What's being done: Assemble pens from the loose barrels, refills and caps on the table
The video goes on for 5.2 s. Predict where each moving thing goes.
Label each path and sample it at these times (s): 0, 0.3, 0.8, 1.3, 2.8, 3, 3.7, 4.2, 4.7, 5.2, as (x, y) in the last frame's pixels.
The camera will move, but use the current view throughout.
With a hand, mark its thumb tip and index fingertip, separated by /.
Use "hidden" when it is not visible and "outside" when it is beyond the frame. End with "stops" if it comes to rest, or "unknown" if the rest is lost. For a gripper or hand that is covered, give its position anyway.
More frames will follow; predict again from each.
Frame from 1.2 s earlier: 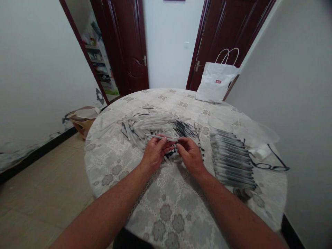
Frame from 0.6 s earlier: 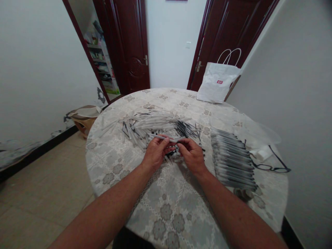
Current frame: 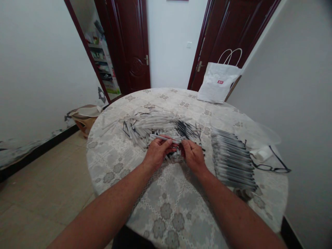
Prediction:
translucent pen barrel: (165, 139) (164, 139) (165, 139) (165, 138) (167, 140) (168, 141) (177, 137) (184, 135) (174, 138) (171, 138)
clear pen cap: hidden hidden hidden hidden hidden hidden hidden (166, 146) (156, 136) (158, 136)
left hand: (173, 140)/(171, 139) (173, 140)/(170, 139) (174, 141)/(171, 141) (173, 141)/(171, 140) (173, 142)/(171, 142) (174, 142)/(171, 142) (169, 161)/(172, 156) (168, 148)/(168, 147) (155, 133)/(157, 133) (157, 134)/(158, 134)

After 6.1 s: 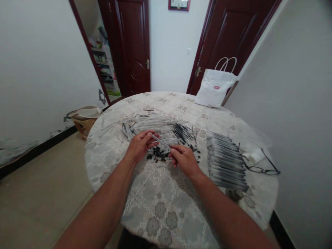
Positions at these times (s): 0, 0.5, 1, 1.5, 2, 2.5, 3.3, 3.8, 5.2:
translucent pen barrel: (161, 142) (165, 144) (220, 136) (219, 135) hidden hidden hidden hidden hidden
translucent pen barrel: hidden hidden hidden hidden hidden hidden (137, 134) (145, 133) (150, 137)
thin black ink refill: hidden hidden hidden hidden hidden hidden hidden (181, 141) (167, 142)
left hand: (153, 134)/(154, 133) (163, 141)/(164, 140) (154, 134)/(155, 136) (153, 134)/(153, 136) (152, 134)/(153, 137) (155, 137)/(156, 141) (137, 128)/(139, 132) (147, 131)/(146, 131) (151, 131)/(150, 134)
right hand: (170, 150)/(168, 149) (170, 151)/(169, 152) (226, 139)/(224, 138) (224, 139)/(221, 139) (196, 142)/(193, 140) (180, 144)/(177, 141) (186, 145)/(186, 143) (183, 148)/(185, 148) (177, 147)/(176, 144)

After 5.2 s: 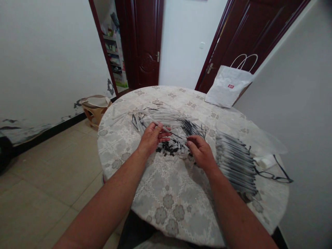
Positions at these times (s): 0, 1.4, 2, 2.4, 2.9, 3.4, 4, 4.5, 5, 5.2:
translucent pen barrel: (162, 129) (167, 132) (168, 132) (168, 132) (169, 134) (171, 134) stops
left hand: (164, 124)/(162, 127) (171, 131)/(169, 130) (175, 134)/(173, 133) (176, 135)/(174, 135) (176, 135)/(173, 136) (176, 136)/(175, 136) (177, 138)/(175, 137) stops
right hand: (188, 143)/(187, 140) (183, 142)/(183, 140) (183, 142)/(183, 140) (183, 142)/(184, 140) (184, 143)/(183, 141) (186, 142)/(184, 141) (186, 145)/(185, 144) (184, 145)/(183, 146) stops

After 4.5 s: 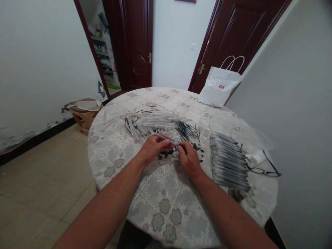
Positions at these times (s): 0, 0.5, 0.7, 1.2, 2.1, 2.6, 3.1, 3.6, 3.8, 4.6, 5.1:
translucent pen barrel: (165, 139) (166, 139) (165, 139) (166, 139) (167, 139) (167, 139) (178, 137) (180, 138) (179, 140) (170, 148) (159, 153)
left hand: (171, 141)/(170, 140) (172, 142)/(170, 141) (172, 142)/(171, 141) (172, 142)/(170, 141) (170, 139)/(169, 140) (171, 140)/(169, 139) (160, 146)/(158, 146) (156, 159)/(156, 157) (154, 156)/(154, 156) (152, 153)/(153, 150) (145, 150)/(145, 149)
right hand: (179, 147)/(178, 149) (179, 147)/(177, 150) (179, 148)/(177, 150) (179, 148)/(178, 153) (181, 146)/(180, 156) (180, 146)/(178, 147) (187, 143)/(186, 140) (188, 143)/(185, 141) (187, 144)/(185, 142) (183, 147)/(180, 147) (170, 157)/(164, 154)

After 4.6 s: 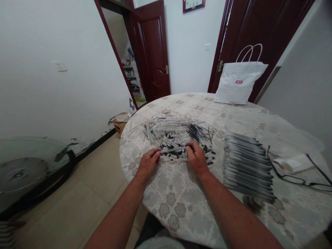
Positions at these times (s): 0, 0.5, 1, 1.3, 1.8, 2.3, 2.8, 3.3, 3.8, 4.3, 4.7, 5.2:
translucent pen barrel: (176, 148) (167, 153) (164, 153) (165, 154) (225, 132) (239, 135) hidden hidden hidden hidden hidden hidden
translucent pen barrel: hidden hidden hidden hidden hidden hidden hidden hidden hidden (167, 138) (166, 137) (156, 131)
thin black ink refill: hidden hidden hidden hidden hidden hidden hidden hidden hidden hidden (196, 139) (183, 137)
left hand: (160, 152)/(163, 150) (155, 150)/(157, 149) (155, 149)/(156, 149) (158, 151)/(159, 150) (163, 155)/(164, 154) (163, 156)/(164, 156) (163, 156)/(165, 155) (165, 147)/(170, 143) (168, 146)/(172, 145) (170, 146)/(173, 142) (170, 144)/(173, 139) (162, 134)/(157, 131)
right hand: (188, 147)/(185, 147) (175, 156)/(172, 153) (173, 156)/(169, 156) (171, 159)/(169, 156) (228, 136)/(224, 135) (246, 138)/(241, 137) (201, 148)/(200, 147) (183, 150)/(183, 148) (197, 145)/(198, 143) (196, 146)/(198, 147) (196, 146)/(198, 147) (188, 145)/(189, 145)

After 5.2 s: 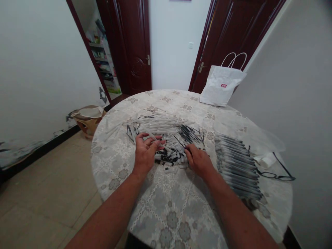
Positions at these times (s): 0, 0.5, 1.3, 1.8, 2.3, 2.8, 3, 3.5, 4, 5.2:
translucent pen barrel: (150, 137) (152, 141) (153, 143) (168, 152) (154, 146) (159, 146) (163, 148) stops
thin black ink refill: (179, 142) (181, 150) (178, 148) hidden hidden hidden hidden hidden hidden hidden
left hand: (159, 141)/(150, 136) (160, 141)/(156, 141) (163, 144)/(159, 144) (177, 155)/(174, 153) (160, 142)/(158, 144) (167, 147)/(163, 145) (173, 150)/(168, 147) (174, 151)/(170, 148) (174, 151)/(170, 149) (176, 152)/(172, 150)
right hand: (186, 151)/(186, 151) (191, 152)/(189, 151) (190, 153)/(189, 153) (184, 159)/(181, 158) (175, 166)/(175, 166) (181, 156)/(179, 154) stops

